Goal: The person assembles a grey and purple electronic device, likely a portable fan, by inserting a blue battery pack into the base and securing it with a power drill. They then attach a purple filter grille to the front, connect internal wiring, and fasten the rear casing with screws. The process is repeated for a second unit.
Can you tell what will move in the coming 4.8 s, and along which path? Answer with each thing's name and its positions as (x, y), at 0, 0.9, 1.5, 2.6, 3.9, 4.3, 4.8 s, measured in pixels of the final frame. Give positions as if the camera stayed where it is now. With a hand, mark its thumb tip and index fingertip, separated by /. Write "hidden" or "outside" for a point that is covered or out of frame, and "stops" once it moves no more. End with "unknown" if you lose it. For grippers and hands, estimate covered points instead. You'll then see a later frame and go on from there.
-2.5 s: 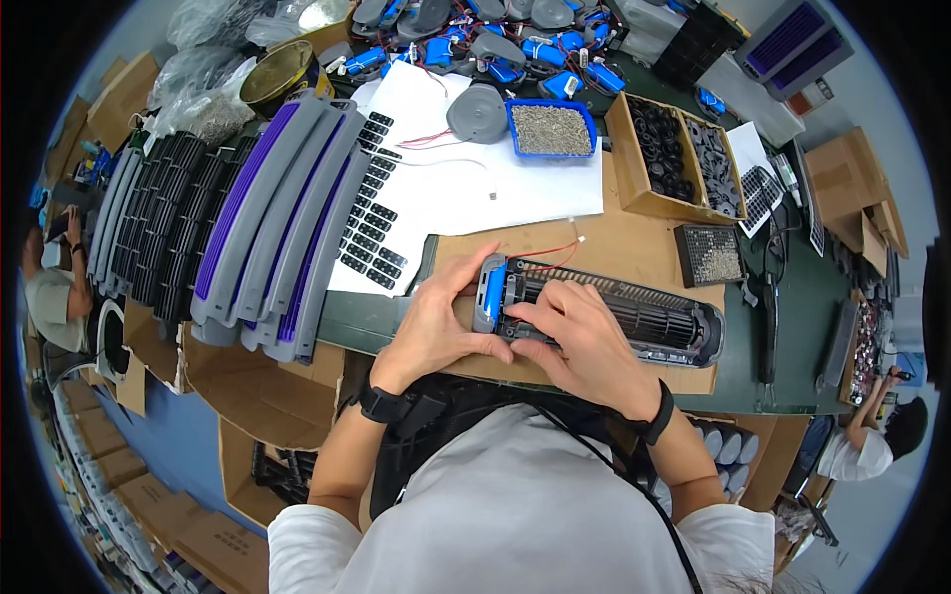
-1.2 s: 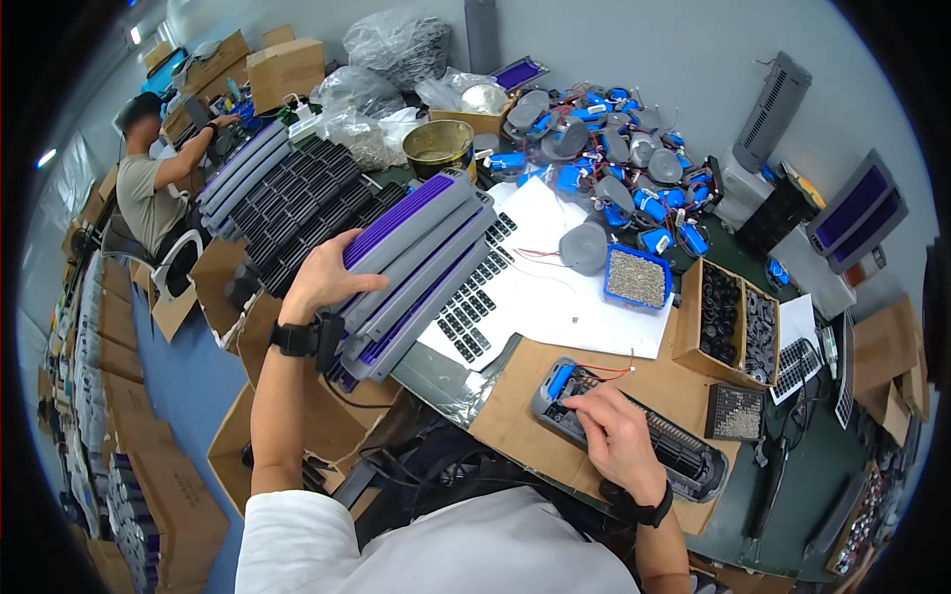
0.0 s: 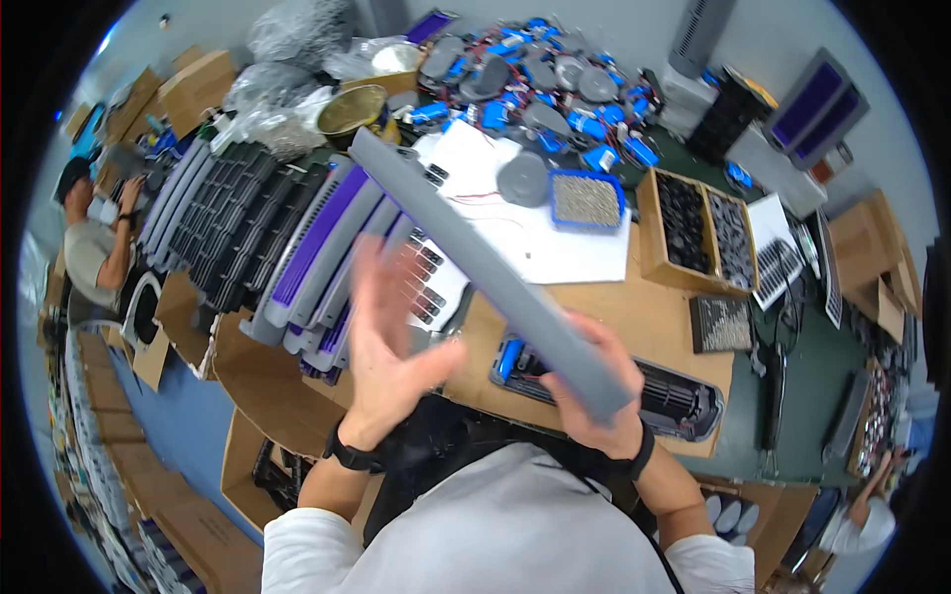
grey fan rear housing with black rotor and battery: (642, 395) (608, 385) (634, 384) stops
grey fan front cover with purple grille: (487, 275) (451, 279) (473, 237) (471, 216) (460, 210) (458, 197) (456, 197)
left hand: (465, 351)/(384, 240) (440, 320)/(496, 265) (488, 263)/(526, 237) (500, 280)/(535, 244) (515, 319)/(539, 255) (533, 343)/(542, 261) (527, 336)/(542, 261)
right hand: (542, 378)/(555, 328) (622, 372)/(628, 367) (560, 382)/(559, 374) (550, 345)/(538, 323) (542, 335)/(567, 327) (543, 335)/(570, 317) (542, 334)/(570, 315)

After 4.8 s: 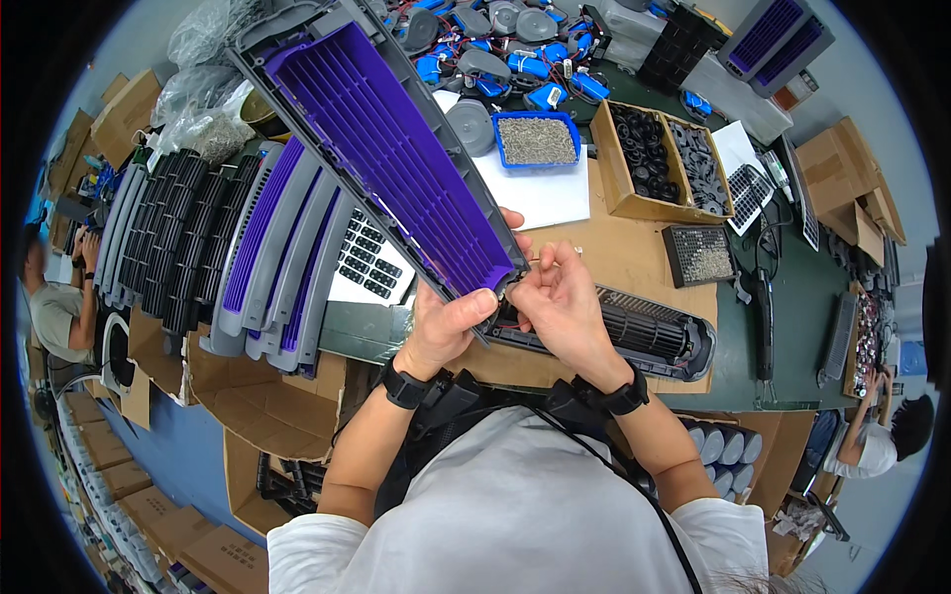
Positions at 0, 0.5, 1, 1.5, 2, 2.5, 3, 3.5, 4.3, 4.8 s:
grey fan front cover with purple grille: (386, 156) (392, 163) (387, 154) (400, 146) (408, 166) (474, 158) (500, 147) (397, 172) (396, 147) (408, 111)
left hand: (491, 295)/(495, 210) (486, 296)/(494, 210) (497, 302)/(497, 211) (502, 293)/(501, 209) (463, 280)/(501, 211) (507, 298)/(496, 213) (509, 307)/(489, 223) (474, 297)/(454, 248) (451, 244)/(462, 177) (495, 241)/(491, 172)
right hand: (508, 289)/(536, 264) (507, 289)/(538, 265) (504, 286)/(531, 263) (505, 287)/(534, 263) (521, 302)/(518, 274) (519, 315)/(503, 279) (521, 308)/(520, 279) (569, 264)/(577, 227) (550, 247)/(548, 221) (522, 266)/(514, 247)

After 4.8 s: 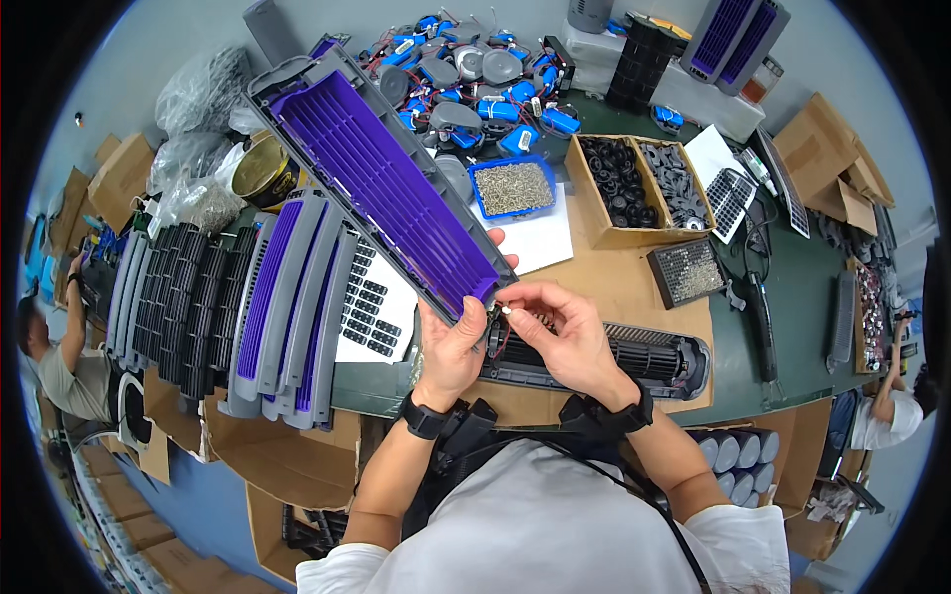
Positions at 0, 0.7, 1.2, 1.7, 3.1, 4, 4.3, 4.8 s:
grey fan front cover with purple grille: (383, 186) (382, 176) (375, 176) (357, 197) (384, 196) (387, 195) (388, 193) (385, 183)
left hand: (477, 301)/(469, 232) (472, 327)/(473, 233) (496, 345)/(479, 242) (483, 338)/(459, 239) (457, 295)/(474, 234) (441, 286)/(470, 226) (453, 288)/(480, 233) (456, 287)/(483, 234)
right hand: (510, 315)/(501, 297) (504, 313)/(518, 283) (502, 314)/(510, 279) (498, 318)/(517, 286) (559, 318)/(558, 308) (504, 335)/(500, 322) (499, 332)/(516, 314) (494, 331)/(506, 314)

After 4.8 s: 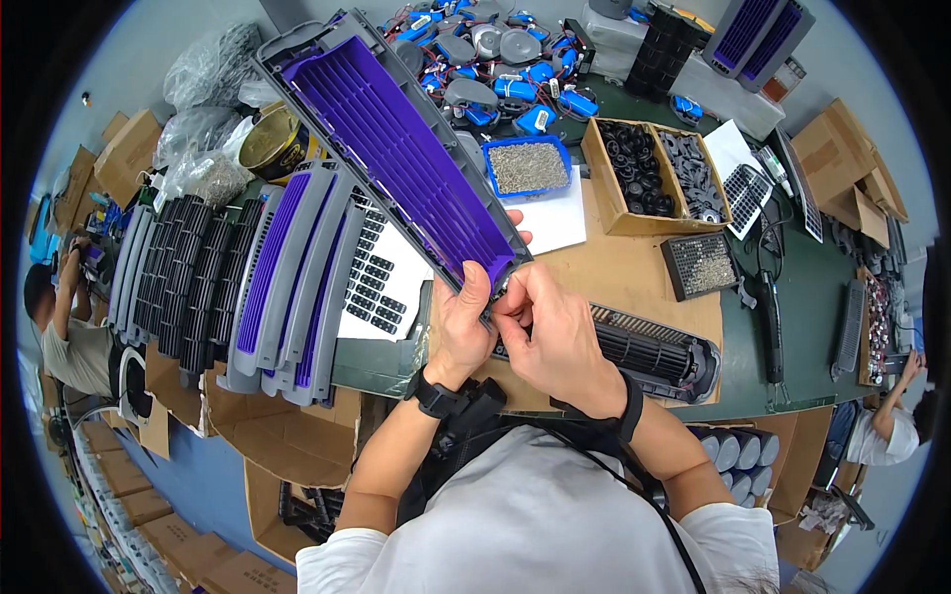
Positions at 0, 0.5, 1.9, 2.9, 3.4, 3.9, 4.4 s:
grey fan rear housing with black rotor and battery: (618, 347) (618, 347) (656, 330) (678, 306) (713, 274) (626, 284) (576, 380)
grey fan front cover with purple grille: (394, 156) (401, 157) hidden hidden hidden hidden outside
left hand: (465, 265)/(494, 212) (460, 271)/(497, 212) (546, 462)/(585, 396) (422, 262)/(410, 255) (414, 262)/(405, 258) (390, 261)/(377, 256) (510, 374)/(508, 141)
right hand: (502, 313)/(514, 296) (502, 313)/(515, 296) (877, 308)/(863, 155) unknown

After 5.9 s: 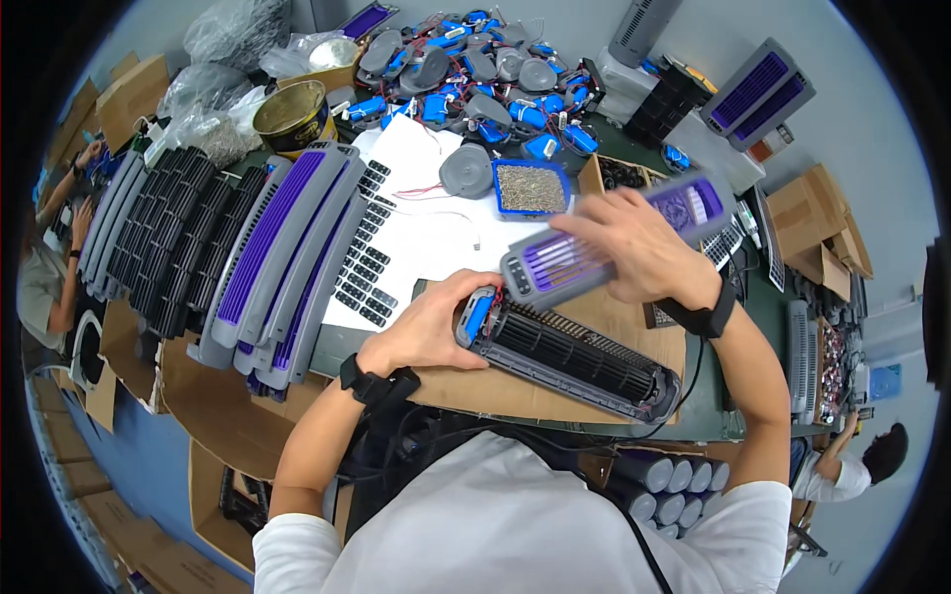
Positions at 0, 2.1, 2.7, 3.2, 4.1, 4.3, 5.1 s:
grey fan rear housing with black rotor and battery: (572, 353) (292, 228) (323, 217) (320, 210) (320, 202) (319, 206) (310, 239)
grey fan front cover with purple grille: (617, 241) (287, 288) (318, 264) (320, 253) (319, 245) (317, 247) (315, 289)
thin white charging cable: (455, 214) (452, 213) (450, 186) (436, 193) (436, 183) (434, 185) (445, 220)
left hand: (485, 365)/(504, 280) (317, 278)/(279, 223) (337, 251)/(299, 226) (346, 246)/(304, 227) (355, 237)/(320, 224) (355, 240)/(319, 226) (344, 282)/(293, 254)
right hand: (610, 272)/(562, 228) (460, 233)/(465, 224) (451, 209)/(451, 208) (442, 218)/(450, 215) (447, 203)/(434, 221) (447, 203)/(435, 222) (472, 206)/(471, 192)

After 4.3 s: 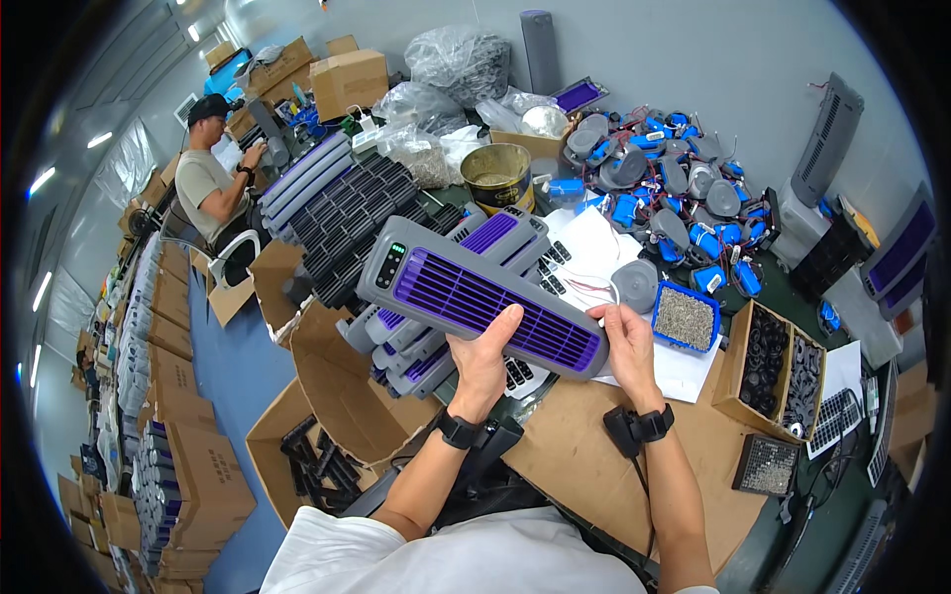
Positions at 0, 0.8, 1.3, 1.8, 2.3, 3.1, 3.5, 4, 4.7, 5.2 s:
grey fan rear housing with black rotor and battery: (498, 269) (481, 292) (628, 362) (658, 396) (657, 393) (656, 393) (655, 393) (641, 393) (631, 426) (640, 459)
grey fan front cover with purple grille: (484, 301) (470, 332) (608, 398) (639, 432) (641, 429) (640, 427) (639, 427) (622, 431) (611, 460) (659, 432)
thin white charging cable: (603, 284) (604, 316) stops
left hand: (517, 310)/(492, 283) (494, 341)/(462, 300) (556, 376)/(521, 277) (606, 410)/(579, 326) (606, 410)/(579, 327) (603, 405)/(576, 327) (602, 406)/(575, 329) (590, 415)/(572, 328) (567, 439)/(574, 386) (660, 295)/(660, 286)
right hand: (608, 305)/(593, 317) (627, 317)/(632, 302) (719, 441)/(707, 418) (733, 475)/(726, 455) (735, 471)/(726, 453) (738, 471)/(724, 453) (736, 470)/(723, 454) (702, 489)/(717, 455) (667, 508)/(699, 436) (719, 321)/(725, 307)

